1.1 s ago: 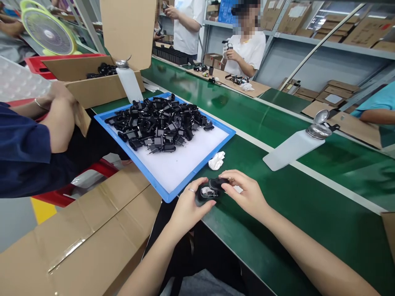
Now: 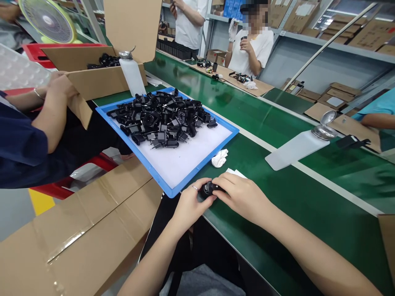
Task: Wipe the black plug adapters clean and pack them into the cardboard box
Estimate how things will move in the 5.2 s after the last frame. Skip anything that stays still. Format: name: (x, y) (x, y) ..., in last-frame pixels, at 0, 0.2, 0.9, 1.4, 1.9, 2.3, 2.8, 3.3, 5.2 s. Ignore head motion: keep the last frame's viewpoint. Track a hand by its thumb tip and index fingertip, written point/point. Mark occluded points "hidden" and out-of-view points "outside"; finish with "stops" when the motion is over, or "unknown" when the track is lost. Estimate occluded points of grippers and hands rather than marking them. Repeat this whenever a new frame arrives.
black plug adapter: (208, 190) (205, 191) (211, 191) (215, 190) (215, 194) (215, 192) (214, 189) (215, 188) (217, 185)
left hand: (212, 195)/(211, 179) (210, 195)/(211, 179) (212, 192)/(214, 182) (212, 193)/(215, 182) (209, 196)/(216, 184) (205, 194)/(212, 182) (206, 195)/(212, 188) (210, 202)/(210, 192) (206, 190)/(207, 188)
right hand: (216, 189)/(214, 185) (213, 192)/(209, 185) (220, 189)/(214, 185) (219, 193)/(214, 182) (220, 197)/(218, 189) (222, 194)/(220, 192) (223, 192)/(221, 188) (220, 198)/(222, 190) (223, 192)/(219, 189)

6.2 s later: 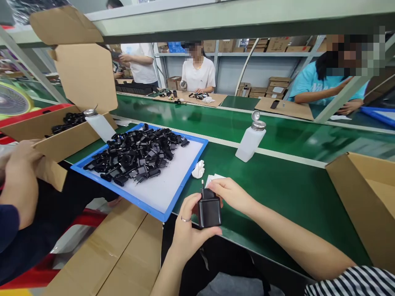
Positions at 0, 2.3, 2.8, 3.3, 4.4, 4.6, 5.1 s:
black plug adapter: (209, 210) outside outside hidden hidden hidden hidden
flat white wipe: (214, 179) (214, 179) (214, 179) (214, 179) (219, 188) (222, 195) (226, 196)
right hand: (209, 182)/(213, 197) outside outside unknown

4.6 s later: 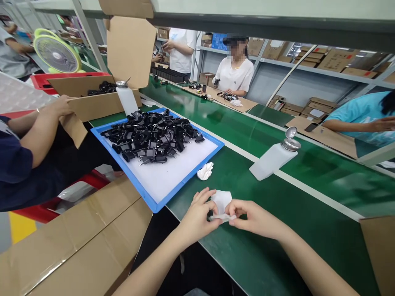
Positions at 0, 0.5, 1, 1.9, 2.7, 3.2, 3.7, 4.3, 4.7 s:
flat white wipe: (222, 206) (226, 208) (226, 204) (227, 202) (237, 193) (259, 183) (307, 152) (294, 137) (293, 137)
left hand: (218, 220)/(216, 216) (221, 223)/(217, 201) (230, 240)/(229, 211) (241, 218)/(239, 200) (252, 208)/(251, 188) (235, 241)/(247, 211) unknown
right hand: (230, 220)/(234, 219) (231, 202)/(236, 206) (230, 196)/(232, 198) (241, 192)/(241, 196) (245, 183)/(231, 180) (271, 177)/(265, 175) (311, 149)/(306, 151) (297, 144)/(299, 131) (294, 141)/(291, 129)

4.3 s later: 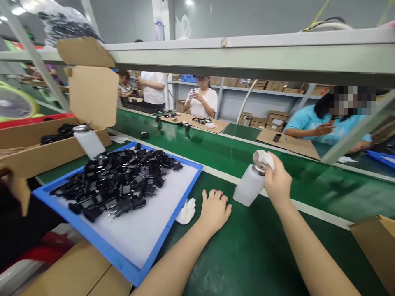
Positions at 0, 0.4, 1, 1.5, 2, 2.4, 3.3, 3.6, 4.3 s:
flat white wipe: (266, 160) (265, 161) (264, 161) (262, 161) (262, 166) (263, 170) (268, 161) (263, 163) (262, 164)
black plug adapter: (144, 135) (144, 135) (144, 135) (144, 135) (144, 135) (144, 135) (144, 135) (144, 135) (203, 154)
left hand: (228, 204)/(226, 201) (163, 230)/(173, 208) (163, 238)/(167, 215) (163, 233)/(164, 215) (166, 231)/(165, 214) (169, 232)/(165, 214) (170, 234)/(165, 213) (172, 238)/(166, 214) (204, 152)/(200, 152)
right hand: (270, 167)/(268, 153) (266, 165)/(261, 152) (264, 167)/(257, 155) (267, 168)/(262, 154) (267, 172)/(261, 158) (268, 174)/(261, 162) (271, 164)/(265, 157) (265, 168)/(260, 156) (265, 170)/(258, 160)

